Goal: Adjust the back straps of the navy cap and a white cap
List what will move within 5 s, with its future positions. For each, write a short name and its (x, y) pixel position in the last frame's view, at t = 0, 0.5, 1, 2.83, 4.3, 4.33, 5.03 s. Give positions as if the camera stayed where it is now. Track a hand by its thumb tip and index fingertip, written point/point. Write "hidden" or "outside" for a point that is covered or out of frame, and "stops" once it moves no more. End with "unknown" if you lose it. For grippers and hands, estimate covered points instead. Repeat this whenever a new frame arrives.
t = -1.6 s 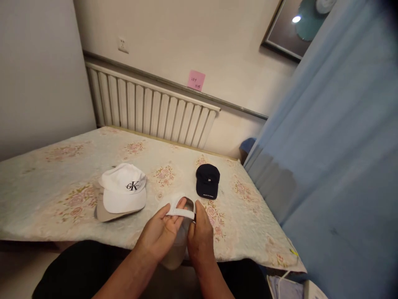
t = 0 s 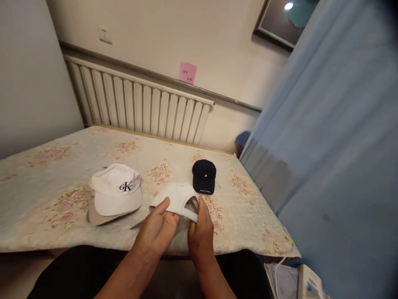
white cap with polo logo: (173, 201) (173, 202) (176, 207) (177, 215) (184, 215) (184, 215) (191, 225)
left hand: (170, 198)/(174, 189) (170, 200)/(175, 191) (176, 203)/(180, 194) (176, 216)/(179, 208) (176, 222)/(177, 201) (175, 222)/(177, 201) (146, 215)/(175, 208)
right hand: (198, 218)/(200, 198) (199, 223)/(201, 200) (193, 216)/(187, 200) (190, 224)/(181, 214) (194, 218)/(200, 204) (195, 218)/(200, 203) (210, 220)/(204, 211)

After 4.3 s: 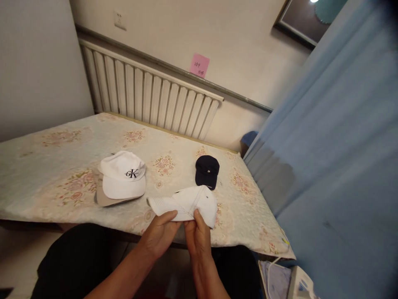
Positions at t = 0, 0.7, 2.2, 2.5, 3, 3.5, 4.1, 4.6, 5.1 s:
white cap with polo logo: (187, 205) (193, 215) (183, 229) (179, 229) (174, 233) (170, 208) (172, 211) (170, 221) (167, 229)
left hand: (179, 210)/(181, 191) (152, 200)/(179, 197) (171, 210)/(183, 205) (167, 208)/(178, 203) (163, 206)/(181, 206) (167, 194)/(176, 189) (187, 207)/(189, 198) (175, 227)/(173, 232) (181, 228)/(181, 223)
right hand: (197, 208)/(202, 196) (211, 213)/(206, 204) (204, 217)/(197, 209) (199, 219)/(193, 211) (189, 225)/(185, 221) (185, 240)/(186, 219) (198, 227)/(198, 219) (198, 227)/(197, 221) (195, 229)/(193, 222)

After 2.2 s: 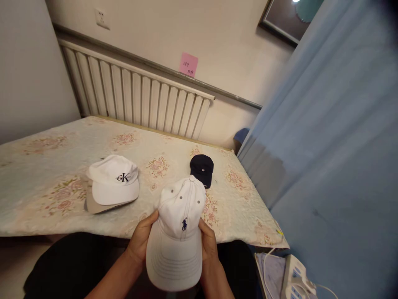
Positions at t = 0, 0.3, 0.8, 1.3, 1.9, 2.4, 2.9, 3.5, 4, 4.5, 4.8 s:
white cap with polo logo: (178, 230) (174, 230) (168, 235) (163, 210) (165, 213) (165, 223) (161, 231) (164, 232) (170, 227) stops
left hand: (165, 212)/(177, 206) (160, 210)/(172, 204) (156, 208)/(175, 207) (160, 196)/(169, 191) (181, 208)/(182, 198) (170, 228)/(168, 234) (176, 229)/(176, 224) (167, 212)/(168, 214) (155, 209)/(156, 208) (173, 227)/(176, 229) (177, 234)/(179, 239)
right hand: (197, 216)/(191, 209) (193, 219)/(187, 211) (183, 225)/(179, 222) (180, 241)/(181, 220) (193, 227)/(193, 219) (193, 227)/(192, 221) (189, 229)/(188, 222) (193, 230)/(190, 228) (197, 229)/(194, 224) stops

